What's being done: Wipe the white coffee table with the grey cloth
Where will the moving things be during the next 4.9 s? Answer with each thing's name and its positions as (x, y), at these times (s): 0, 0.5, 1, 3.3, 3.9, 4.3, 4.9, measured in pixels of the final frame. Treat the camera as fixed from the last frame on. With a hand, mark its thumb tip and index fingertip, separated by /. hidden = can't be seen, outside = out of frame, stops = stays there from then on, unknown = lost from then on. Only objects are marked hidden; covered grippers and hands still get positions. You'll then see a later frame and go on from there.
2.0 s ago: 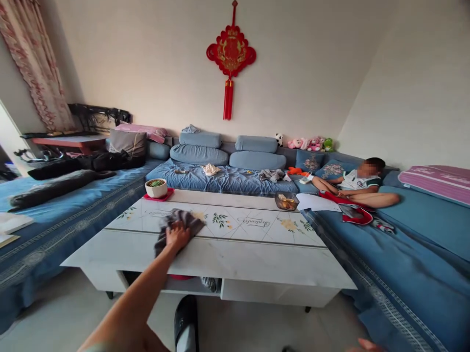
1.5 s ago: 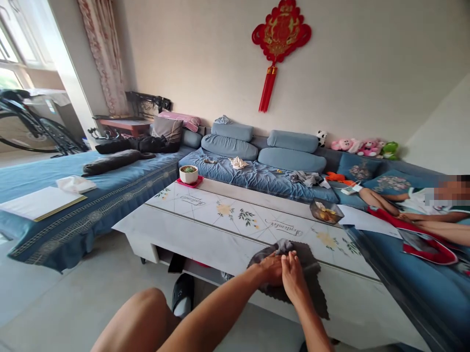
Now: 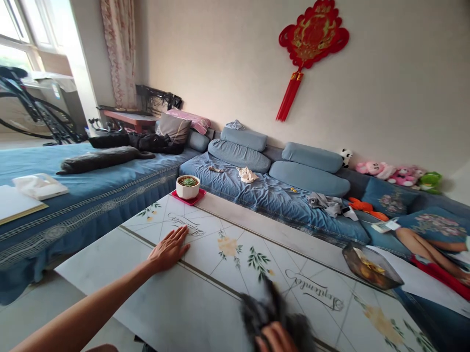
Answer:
grey cloth: (273, 321) (250, 257) (313, 282) hidden outside (231, 335) (256, 340)
right hand: (245, 331)/(244, 331) (244, 246)/(244, 248) (299, 259)/(300, 263) unknown

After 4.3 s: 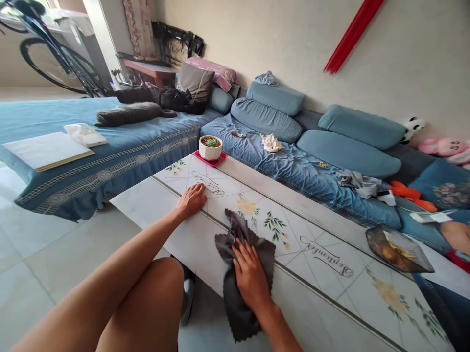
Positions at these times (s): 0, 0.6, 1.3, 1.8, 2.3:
grey cloth: (245, 272) (265, 280) (250, 210) (244, 181) (311, 283)
right hand: (240, 253)/(235, 240) (256, 285)/(249, 268) unknown

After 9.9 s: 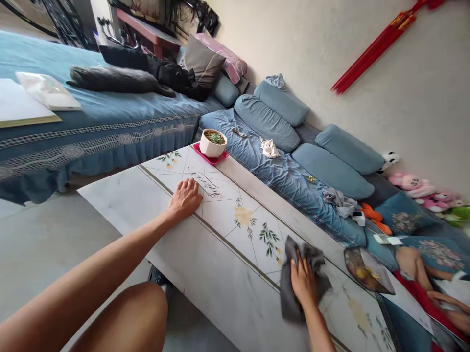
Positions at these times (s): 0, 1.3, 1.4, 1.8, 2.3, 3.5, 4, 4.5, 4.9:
grey cloth: (303, 278) (292, 332) (309, 309) (217, 266) (296, 230) (236, 262) (272, 210) (295, 294) (254, 225)
right hand: (292, 258)/(294, 249) (278, 338)/(279, 309) (297, 295)/(296, 274) (215, 255)/(217, 236) (292, 219)/(294, 216) (229, 273)/(227, 253) (266, 200)/(267, 195) (293, 295)/(294, 274) (249, 217)/(251, 206)

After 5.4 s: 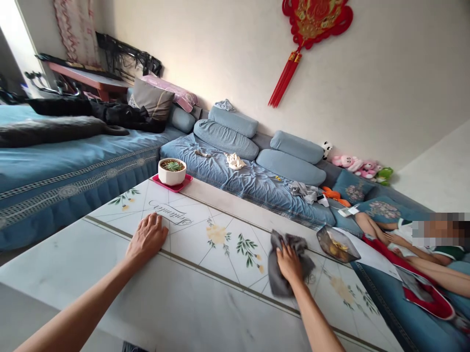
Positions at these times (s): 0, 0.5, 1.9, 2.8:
grey cloth: (289, 262) (267, 313) (256, 255) (267, 296)
right hand: (279, 250)/(279, 242) (256, 328)/(250, 301) (249, 245)/(247, 236) (257, 270)/(252, 259)

